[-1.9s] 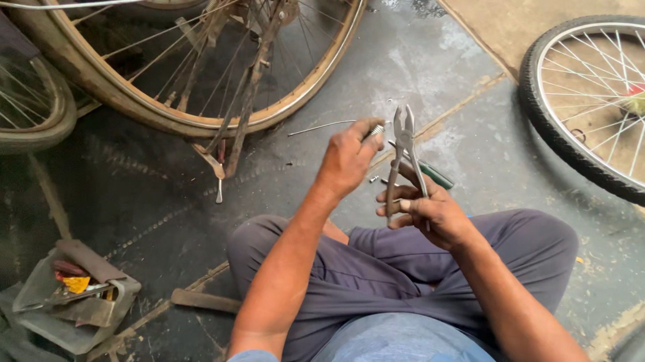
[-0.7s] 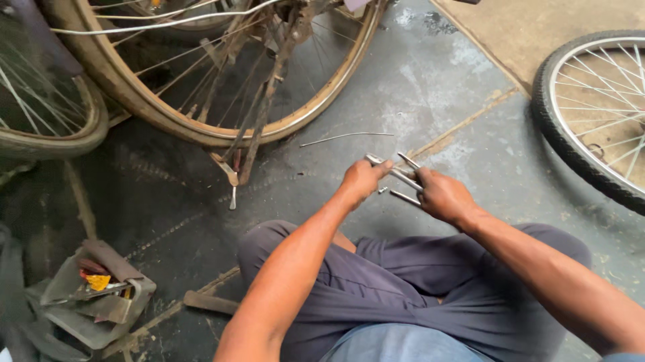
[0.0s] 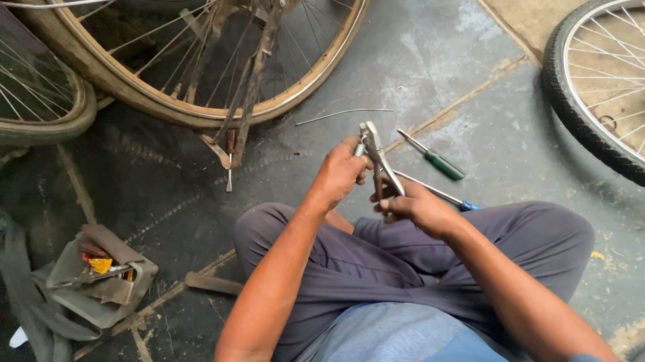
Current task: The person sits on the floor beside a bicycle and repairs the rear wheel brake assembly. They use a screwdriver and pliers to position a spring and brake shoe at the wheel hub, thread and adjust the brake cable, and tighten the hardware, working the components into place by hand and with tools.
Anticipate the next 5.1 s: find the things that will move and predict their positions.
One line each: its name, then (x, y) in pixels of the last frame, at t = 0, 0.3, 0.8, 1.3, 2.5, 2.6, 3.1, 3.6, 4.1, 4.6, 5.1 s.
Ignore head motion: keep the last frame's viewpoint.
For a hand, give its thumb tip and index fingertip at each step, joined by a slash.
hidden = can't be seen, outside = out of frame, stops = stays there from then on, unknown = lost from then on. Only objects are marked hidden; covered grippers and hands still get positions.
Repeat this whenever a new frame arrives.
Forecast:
silver coil spring: (360, 148) (359, 150) (361, 152) hidden (347, 139) (342, 142) (321, 113) (322, 91) outside (304, 15) (303, 30)
metal pliers: (380, 161) (377, 168) (381, 182) (384, 184) (367, 156) (363, 160) (387, 222) (378, 200) stops
rusty bicycle kickstand: (252, 93) (252, 93) (252, 93) (252, 93) (252, 93) (252, 93) (252, 93) (252, 93) (247, 79) (252, 86) (254, 89)
left hand: (368, 164)/(373, 153) (356, 159)/(359, 131) (357, 162)/(350, 132) (354, 164)/(354, 132) (367, 137)/(349, 143) (361, 135)/(343, 140) (326, 103)/(332, 94) (320, 71)/(330, 58) (268, 59)/(260, 46) (282, 65)/(260, 44) (289, 66)/(263, 39)
right hand: (384, 203)/(376, 190) (385, 216)/(369, 194) (396, 219)/(368, 191) (393, 227)/(373, 185) (362, 190)/(364, 179) (355, 189)/(359, 175) (380, 232)/(376, 232) (329, 86)/(325, 85) (297, 1)/(308, 10) (303, 0)/(308, 8) (303, 18)/(305, 23)

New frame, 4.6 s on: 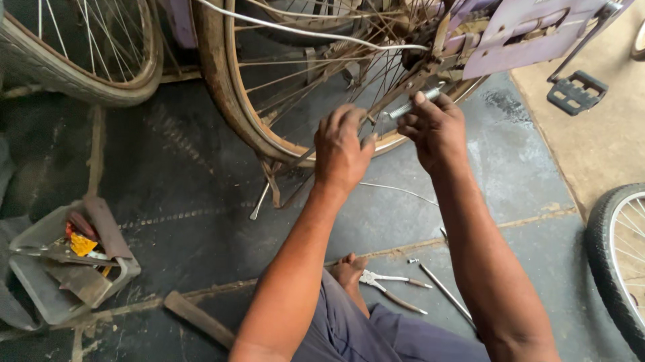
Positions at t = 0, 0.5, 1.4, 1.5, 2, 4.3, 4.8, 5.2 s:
silver coil spring: (413, 105) (403, 114) (405, 115) (399, 109) (392, 131) (375, 101) (405, 104) (404, 104)
green-handled screwdriver: (443, 233) hidden hidden hidden hidden (408, 188) (414, 168) (411, 150)
left hand: (373, 138)/(362, 112) (375, 139)/(365, 107) (366, 122)/(360, 113) (364, 122)/(360, 113) (373, 125)/(361, 118) (381, 118)/(386, 99) (396, 117)/(399, 93) (394, 120)/(400, 95)
right hand: (420, 93)/(419, 100) (409, 106)/(406, 108) (399, 111)/(406, 115) (398, 100)/(403, 108) (400, 127)/(402, 124) (451, 226)/(439, 213) (426, 188)/(418, 178) (431, 165)/(419, 158)

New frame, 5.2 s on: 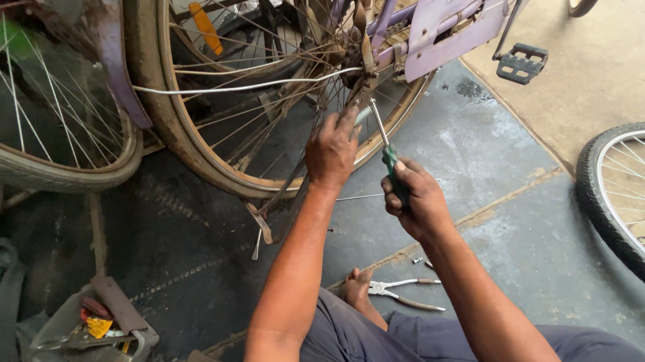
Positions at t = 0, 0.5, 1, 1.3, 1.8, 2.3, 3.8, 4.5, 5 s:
green-handled screwdriver: (389, 153) (387, 132) (410, 108) (417, 78) (408, 55) (400, 57) (386, 141) (387, 127) (418, 82)
left hand: (356, 131)/(354, 108) (359, 131)/(336, 111) (359, 122)/(339, 121) (356, 118)/(341, 121) (355, 121)/(341, 118) (361, 120)/(343, 121) (364, 127)/(352, 110) (365, 132)/(351, 120) (366, 126)/(348, 113)
right hand: (399, 163)/(388, 159) (385, 152)/(386, 135) (420, 132)/(418, 104) (434, 97)/(416, 71) (438, 62)/(407, 49) (424, 59)/(417, 42) (392, 154)/(387, 150) (389, 141)/(389, 134) (432, 95)/(430, 77)

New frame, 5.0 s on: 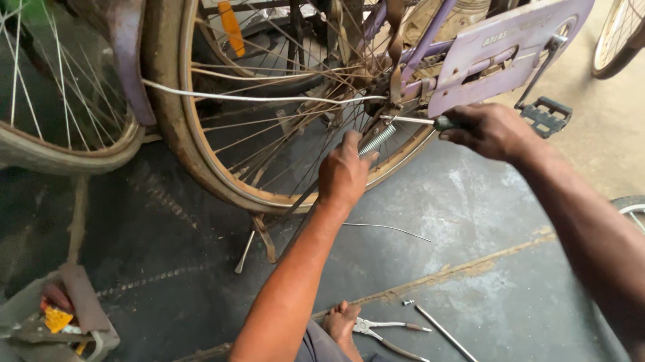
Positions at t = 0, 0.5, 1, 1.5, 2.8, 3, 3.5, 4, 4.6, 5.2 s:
silver coil spring: (377, 140) (377, 149) (375, 148) (377, 143) (360, 156) (362, 156) (359, 145) (360, 138) (359, 142) (366, 147)
green-handled screwdriver: (437, 123) (391, 141) (400, 149) (409, 178) hidden hidden (419, 297) stops
rusty bicycle kickstand: (326, 188) (324, 191) (321, 190) (324, 191) (321, 189) (312, 186) (289, 184) (285, 187) (292, 177) (327, 187)
left hand: (376, 156)/(359, 139) (376, 133)/(359, 140) (375, 157)/(365, 144) (374, 157)/(373, 136) (355, 183)/(337, 141) (330, 195)/(314, 169) (341, 169)/(318, 145) (356, 148)/(337, 141) (286, 215)/(270, 166) (312, 240)/(292, 194)
right hand: (448, 136)/(448, 118) (402, 153)/(406, 141) (412, 160)/(413, 156) (414, 183)/(405, 186) (376, 137)/(369, 148) (381, 139)/(369, 144) (383, 133)/(371, 140) (370, 122)/(364, 141) (369, 131)/(365, 143) (391, 192)/(392, 199)

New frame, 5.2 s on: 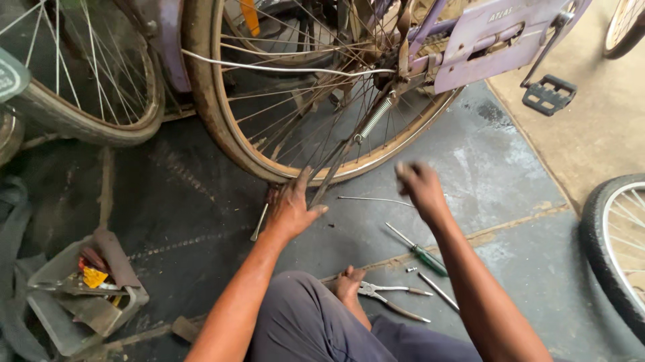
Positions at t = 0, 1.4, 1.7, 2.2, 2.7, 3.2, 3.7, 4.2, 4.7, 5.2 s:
silver coil spring: (375, 118) (375, 118) (375, 118) (375, 118) (375, 118) (375, 118) (388, 109) (388, 102) hidden hidden
metal pliers: (391, 297) (391, 297) (391, 297) (391, 297) (396, 295) (407, 275) (407, 139) (406, 135) (410, 135) (407, 130)
rusty bicycle kickstand: (338, 159) (351, 157) (326, 154) (329, 162) (346, 161) (361, 160) (376, 173) stops
left hand: (323, 210)/(305, 167) (360, 175)/(339, 153) (331, 176)/(317, 144) (349, 166)/(333, 127) unknown
right hand: (398, 165)/(399, 173) (426, 296)/(447, 272) (432, 294)/(448, 279) (427, 290)/(443, 251) (423, 294)/(430, 277) (406, 281)/(400, 280) (420, 177)/(385, 159) (420, 158)/(397, 169) (424, 150)/(374, 153) (420, 154)/(374, 160)

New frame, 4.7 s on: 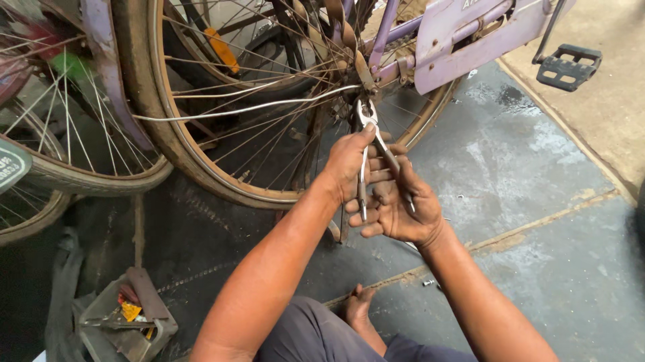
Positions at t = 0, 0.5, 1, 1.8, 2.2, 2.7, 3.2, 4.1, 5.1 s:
silver coil spring: hidden hidden hidden (367, 108) (363, 114) (366, 108) (366, 108) (364, 115) (354, 132)
metal pliers: (376, 152) (370, 148) (368, 145) (367, 150) (359, 156) (367, 150) (367, 152) (365, 162) (414, 185)
rusty bicycle kickstand: (343, 201) (343, 201) (343, 201) (343, 201) (343, 201) (343, 201) (343, 201) (343, 201) (324, 184)
left hand: (369, 125)/(387, 138) (365, 127)/(384, 144) (389, 138)/(387, 163) (374, 131)/(387, 150) (361, 135)/(371, 154) (363, 128)/(379, 146) (361, 129)/(379, 146) (374, 147)/(380, 156) (368, 140)/(356, 135)
right hand: (408, 159)/(356, 169) (407, 163)/(357, 177) (400, 170)/(380, 186) (404, 177)/(357, 172) (392, 177)/(343, 191) (397, 172)/(357, 189) (403, 165)/(351, 190) (389, 192)/(359, 202) (413, 235)/(402, 219)

